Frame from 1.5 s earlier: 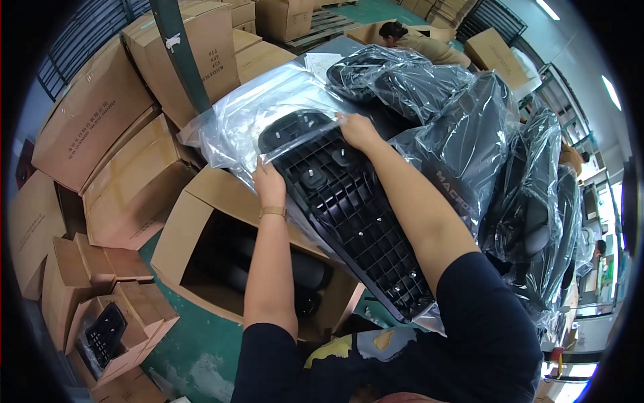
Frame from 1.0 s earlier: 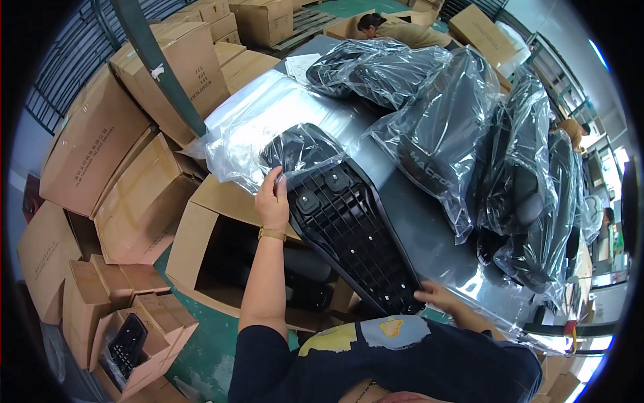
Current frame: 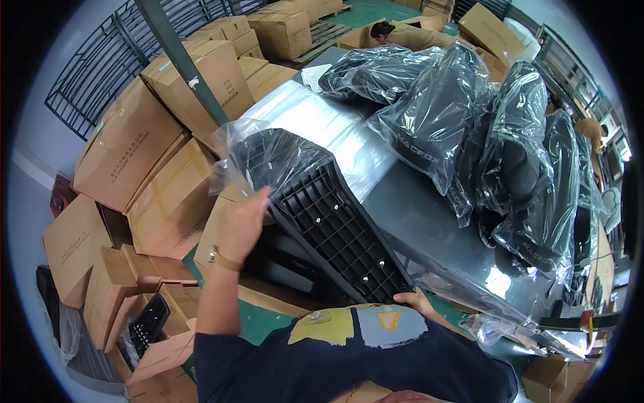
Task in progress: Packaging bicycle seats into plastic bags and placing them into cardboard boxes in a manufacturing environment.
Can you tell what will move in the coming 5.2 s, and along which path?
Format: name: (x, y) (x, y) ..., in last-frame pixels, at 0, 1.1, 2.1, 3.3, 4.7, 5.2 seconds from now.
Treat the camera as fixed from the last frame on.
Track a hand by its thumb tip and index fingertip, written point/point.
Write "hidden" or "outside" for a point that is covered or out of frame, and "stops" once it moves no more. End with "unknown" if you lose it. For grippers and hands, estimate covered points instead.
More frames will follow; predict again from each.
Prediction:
black bicycle seat: (320, 217) (323, 163) (299, 96) hidden hidden hidden
clear plastic bag: (267, 159) (322, 155) (306, 89) hidden hidden hidden
black bicycle seat: (277, 249) (277, 249) (277, 249) (277, 249) (304, 252) (251, 266)
left hand: (268, 199)/(272, 188) (275, 180)/(288, 173) (317, 153)/(351, 150) (293, 233)/(302, 234) (324, 324)/(326, 324) (266, 293)/(292, 294)
right hand: (398, 298)/(388, 286) (374, 258)/(369, 241) (351, 214)/(329, 202) (347, 221)/(341, 217) (332, 261)/(342, 257) (287, 283)/(277, 269)

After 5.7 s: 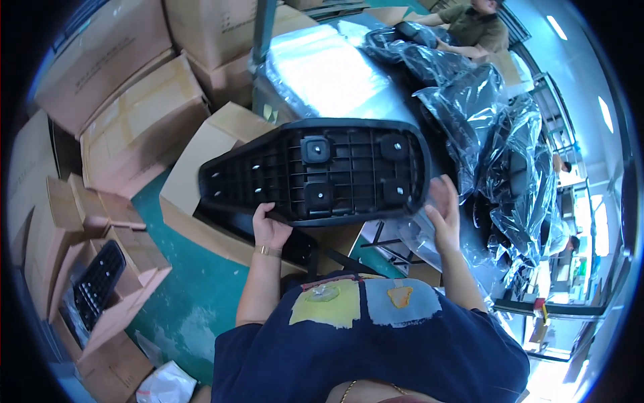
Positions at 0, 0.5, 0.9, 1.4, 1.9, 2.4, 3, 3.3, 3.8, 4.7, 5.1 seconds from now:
black bicycle seat: (320, 171) (326, 157) (311, 159) (318, 152) (318, 157) (315, 166) (319, 162) (317, 166) (319, 167) (309, 175) (313, 174)
left hand: (271, 202)/(285, 191) (281, 203)/(289, 193) (280, 207)/(292, 195) (209, 208)/(219, 185) (202, 210)/(214, 185) (189, 209)/(199, 176) (196, 203)/(208, 174) (197, 205)/(209, 178) (203, 207)/(216, 180) (226, 196)/(236, 175) (227, 194)/(236, 173)
right hand: (427, 209)/(433, 186) (399, 177)/(388, 171) (379, 182)/(363, 173) (406, 177)/(381, 160) (421, 173)/(407, 165) (427, 184)/(413, 175) (424, 188)/(412, 177) (419, 190)/(410, 180) (417, 192)/(411, 184) (399, 203)/(401, 196) (405, 204)/(405, 200)

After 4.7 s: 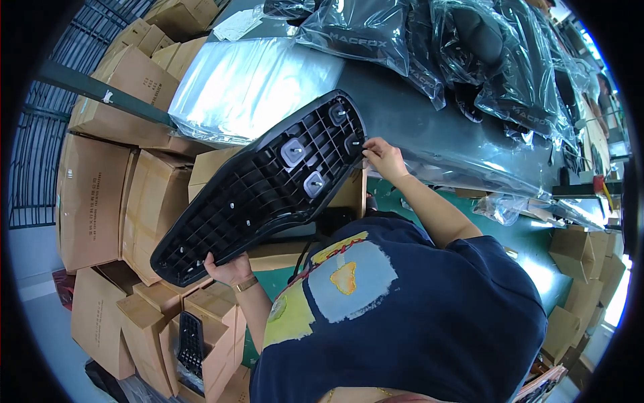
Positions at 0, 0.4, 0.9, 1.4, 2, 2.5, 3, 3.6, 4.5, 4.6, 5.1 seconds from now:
black bicycle seat: (264, 188) (272, 175) (279, 163) (278, 160) (301, 146) (283, 165) (200, 233) (358, 400) outside hidden hidden
left hand: (208, 255)/(208, 233) (206, 254)/(206, 232) (199, 253)/(199, 231) (196, 251)/(196, 228) (210, 245)/(213, 230) (220, 244)/(222, 226) (230, 240)/(234, 221) (236, 252)/(252, 234) (480, 361)/(484, 353) (507, 357)/(507, 349) (549, 353)/(541, 364)
right hand: (366, 152)/(365, 144) (369, 153)/(365, 149) (365, 153)/(368, 153) (364, 152)/(366, 151) (380, 137)/(375, 139) (377, 145)/(375, 137) (399, 156)/(398, 157) (464, 283)/(455, 290) outside outside outside

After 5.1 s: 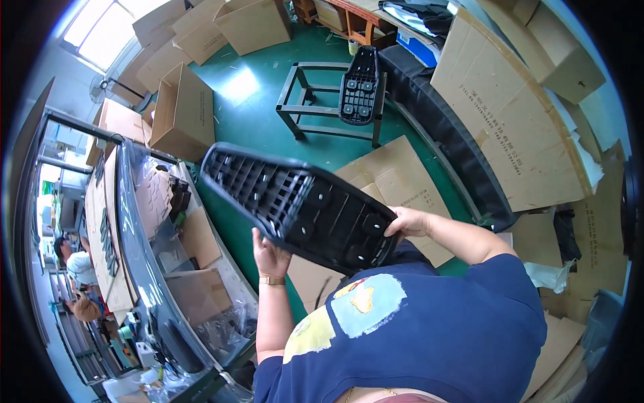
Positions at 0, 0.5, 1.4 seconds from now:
black bicycle seat: (302, 210) (306, 33) (270, 70)
left hand: (256, 227)/(275, 217) (287, 276)/(291, 279) (243, 262)/(269, 232)
right hand: (390, 235)/(369, 213) (322, 116)/(323, 110) (324, 180)/(321, 182)

